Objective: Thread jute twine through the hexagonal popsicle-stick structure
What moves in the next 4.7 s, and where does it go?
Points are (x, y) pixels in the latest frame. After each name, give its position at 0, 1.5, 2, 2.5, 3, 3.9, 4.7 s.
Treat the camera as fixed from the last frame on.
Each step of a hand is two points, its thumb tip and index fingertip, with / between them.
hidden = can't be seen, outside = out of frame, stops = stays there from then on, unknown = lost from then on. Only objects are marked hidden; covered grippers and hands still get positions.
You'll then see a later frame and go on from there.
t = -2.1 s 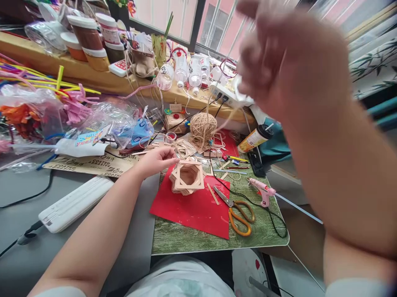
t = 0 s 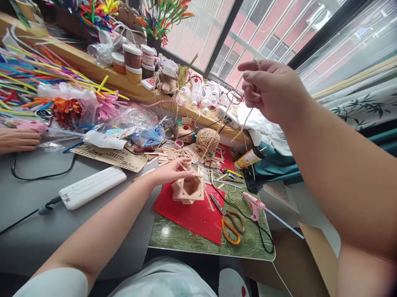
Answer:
hexagonal popsicle-stick structure: (188, 189) (188, 189) (188, 189) (188, 189) (196, 197) (187, 194) (200, 204)
jute twine strand: (231, 111) (276, 209) (216, 174) (222, 181) (218, 176) (214, 184) (228, 183)
left hand: (192, 174)/(192, 161) (196, 170)/(193, 170) (191, 161)/(179, 162) (219, 194)/(212, 194) (215, 187)/(206, 190) (198, 205)/(193, 204) (207, 204)/(204, 202)
right hand: (241, 79)/(241, 70) (361, 258)/(334, 258) (246, 181)/(241, 183) (240, 155)/(232, 159) (220, 184)/(212, 183) (213, 189)/(212, 191) (230, 184)/(224, 179)

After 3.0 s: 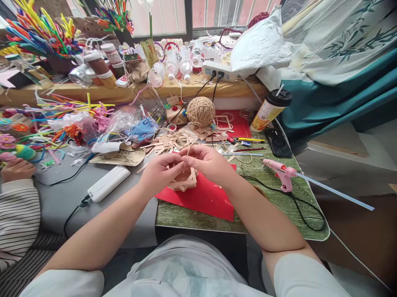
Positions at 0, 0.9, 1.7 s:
hexagonal popsicle-stick structure: (184, 177) (182, 176) (191, 184)
jute twine strand: (189, 149) (190, 159) (198, 154)
left hand: (189, 162)/(185, 168) (185, 185)/(180, 185) (186, 183)/(182, 181)
right hand: (181, 158)/(181, 159) (189, 165)/(189, 168) (193, 155)/(198, 151)

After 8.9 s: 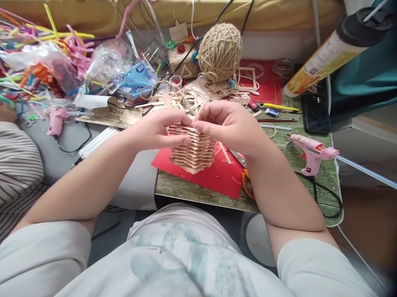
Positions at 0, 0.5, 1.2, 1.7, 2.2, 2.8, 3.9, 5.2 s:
hexagonal popsicle-stick structure: (192, 148) (193, 145) (194, 147) (197, 150) (195, 145) (192, 151) (196, 158) (184, 137)
jute twine strand: (197, 114) (196, 108) (197, 110) (195, 113) (197, 108) (192, 109) (199, 119) (210, 130)
left hand: (190, 141)/(188, 133) (178, 156)/(181, 149) (183, 149)/(180, 132) (187, 147)/(185, 131) (185, 140)/(199, 127) (190, 150)/(200, 135) (191, 157)/(202, 148) (187, 154)/(198, 147)
right hand: (192, 131)/(201, 129) (186, 122)/(196, 126) (190, 122)/(199, 128) (188, 124)/(199, 130) (192, 114)/(198, 126) (189, 117)/(193, 127) (192, 144)/(200, 142) (223, 129)/(223, 129)

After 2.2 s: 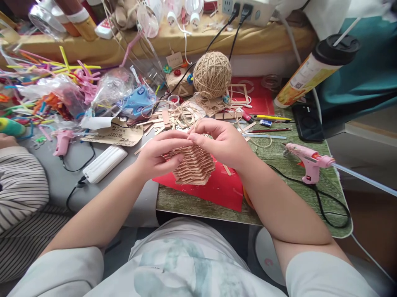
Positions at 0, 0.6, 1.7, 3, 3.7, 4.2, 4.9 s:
hexagonal popsicle-stick structure: (193, 163) (191, 168) (194, 175) (183, 154) (182, 159) (182, 161) (183, 164)
jute twine strand: (193, 128) (189, 129) (196, 139) (207, 146) (208, 154) stops
single wooden popsicle stick: (227, 170) (227, 170) (227, 170) (227, 170) (220, 161) (218, 165) (206, 172)
left hand: (183, 157)/(196, 145) (189, 166)/(198, 152) (190, 173)/(200, 164) (186, 169)/(197, 163) (175, 152)/(187, 142) (180, 155)/(191, 145) (184, 159)/(194, 148)
right hand: (188, 137)/(195, 145) (186, 138)/(190, 146) (189, 164)/(197, 160) (219, 146)/(219, 145) (230, 176)/(220, 173) (228, 172)/(220, 166) (227, 182)/(212, 170)

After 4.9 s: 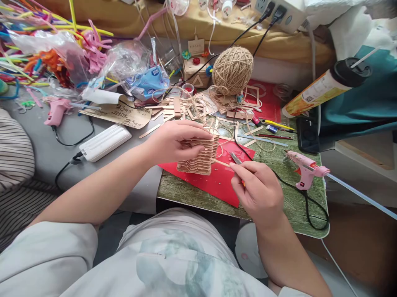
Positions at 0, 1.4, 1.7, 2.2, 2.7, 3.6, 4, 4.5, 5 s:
single wooden popsicle stick: (221, 163) (223, 160) (223, 158) (224, 158) (222, 158) (221, 157) (221, 155) (222, 160) (219, 163)
right hand: (237, 176)/(229, 162) (237, 167)/(228, 158) (237, 166)/(229, 157) (238, 165)/(231, 158) (235, 166)/(227, 158) (234, 164)/(224, 156) (233, 162)/(223, 154) (238, 168)/(230, 161) (232, 172)/(222, 162)

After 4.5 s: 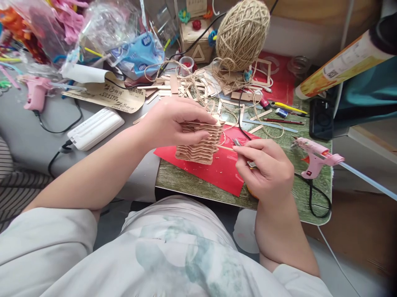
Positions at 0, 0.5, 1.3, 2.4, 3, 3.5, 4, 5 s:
left hand: (206, 135)/(219, 128) (207, 132)/(217, 125) (206, 133)/(218, 122) (208, 135)/(217, 124) (206, 130)/(219, 121) (206, 130)/(221, 119) (206, 133)/(222, 114) (210, 133)/(224, 121)
right hand: (242, 157)/(234, 150) (235, 162)/(225, 151) (237, 158)/(228, 150) (240, 158)/(232, 151) (242, 157)/(234, 147) (242, 160)/(235, 152) stops

